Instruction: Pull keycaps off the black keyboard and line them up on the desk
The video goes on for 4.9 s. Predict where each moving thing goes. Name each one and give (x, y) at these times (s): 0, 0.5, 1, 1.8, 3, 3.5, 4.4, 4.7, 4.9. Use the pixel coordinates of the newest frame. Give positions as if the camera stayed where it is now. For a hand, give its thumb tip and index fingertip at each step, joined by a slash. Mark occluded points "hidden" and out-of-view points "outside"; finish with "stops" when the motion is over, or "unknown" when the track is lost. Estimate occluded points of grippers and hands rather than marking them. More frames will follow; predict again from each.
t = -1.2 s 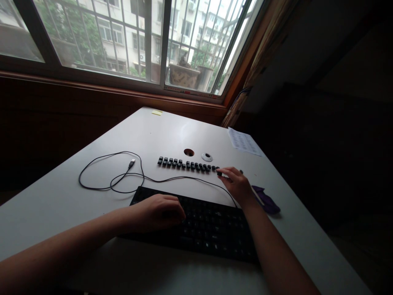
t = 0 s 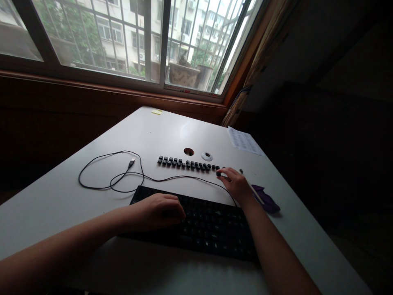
right hand: (219, 177)/(217, 173) (218, 177)/(217, 173) (217, 178)/(223, 181) (223, 176)/(221, 176) (222, 178)/(218, 175) (221, 180)/(215, 175) (218, 180)/(212, 171) stops

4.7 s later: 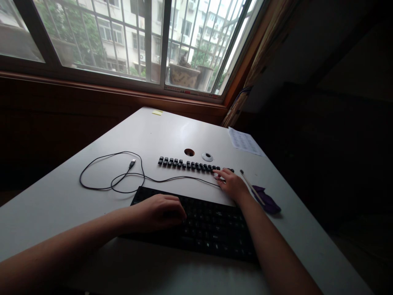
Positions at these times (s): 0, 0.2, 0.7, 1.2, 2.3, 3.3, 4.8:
wire keycap puller: hidden hidden (229, 175) (248, 184) (223, 203) (231, 201) (222, 214)
left hand: (181, 222)/(186, 221) (181, 223)/(186, 222) (181, 223)/(187, 221) (179, 230)/(188, 226) (199, 254)/(220, 243) (197, 254)/(218, 241) (199, 215)/(195, 211)
right hand: (219, 180)/(213, 172) (219, 180)/(213, 171) (224, 174)/(220, 167) (252, 173)/(241, 182) (210, 209)/(214, 212) (217, 201)/(220, 208) (207, 220)/(203, 212)

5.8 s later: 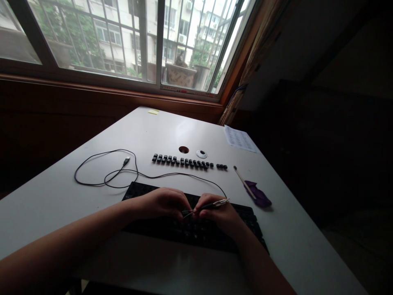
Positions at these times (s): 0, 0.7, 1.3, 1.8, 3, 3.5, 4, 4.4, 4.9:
black keycap: (186, 214) (188, 214) (191, 208) (187, 200) (190, 203) stops
wire keycap puller: (208, 206) (209, 208) (210, 205) (214, 198) (208, 212) (204, 212) (203, 210) stops
left hand: (184, 221)/(193, 213) (186, 221)/(191, 212) (188, 210)/(188, 201) (187, 203)/(188, 196) (188, 205)/(186, 198) (188, 206)/(187, 203) (188, 204)/(187, 201) (188, 207)/(187, 202) (187, 207)/(186, 197)
right hand: (199, 215)/(197, 209) (200, 218)/(199, 210) (199, 213)/(200, 206) (206, 200)/(205, 200) (194, 207)/(191, 201) (191, 212)/(193, 205) (190, 211)/(191, 203) (189, 213)/(189, 205) (191, 210)/(189, 205)

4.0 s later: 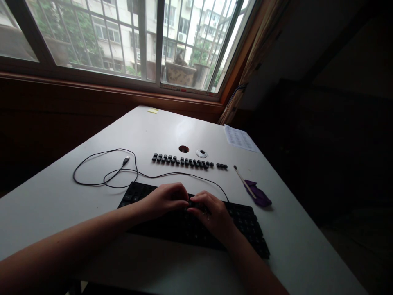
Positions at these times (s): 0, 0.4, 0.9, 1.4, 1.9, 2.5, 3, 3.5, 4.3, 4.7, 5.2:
black keycap: (190, 203) (191, 205) (190, 204) (189, 204) (189, 206) (188, 207) (188, 207) (208, 189) (212, 170) stops
wire keycap puller: (203, 210) (202, 211) (201, 212) (201, 211) (201, 214) (200, 215) (200, 215) (223, 196) (222, 168) (222, 168) (222, 175)
left hand: (189, 204)/(187, 201) (189, 207)/(187, 201) (187, 206)/(186, 197) (187, 206)/(186, 196) (187, 207)/(188, 194) (186, 208)/(189, 193) (187, 208)/(190, 193) (187, 204)/(190, 201) (187, 213)/(190, 212) stops
right hand: (191, 211)/(192, 203) (189, 213)/(189, 205) (191, 209)/(190, 205) (191, 209)/(189, 204) (190, 209)/(189, 206) (190, 210)/(188, 207) (190, 210)/(187, 207) (209, 194)/(210, 188) (215, 173)/(214, 169) (215, 172)/(214, 168) (218, 174)/(212, 170)

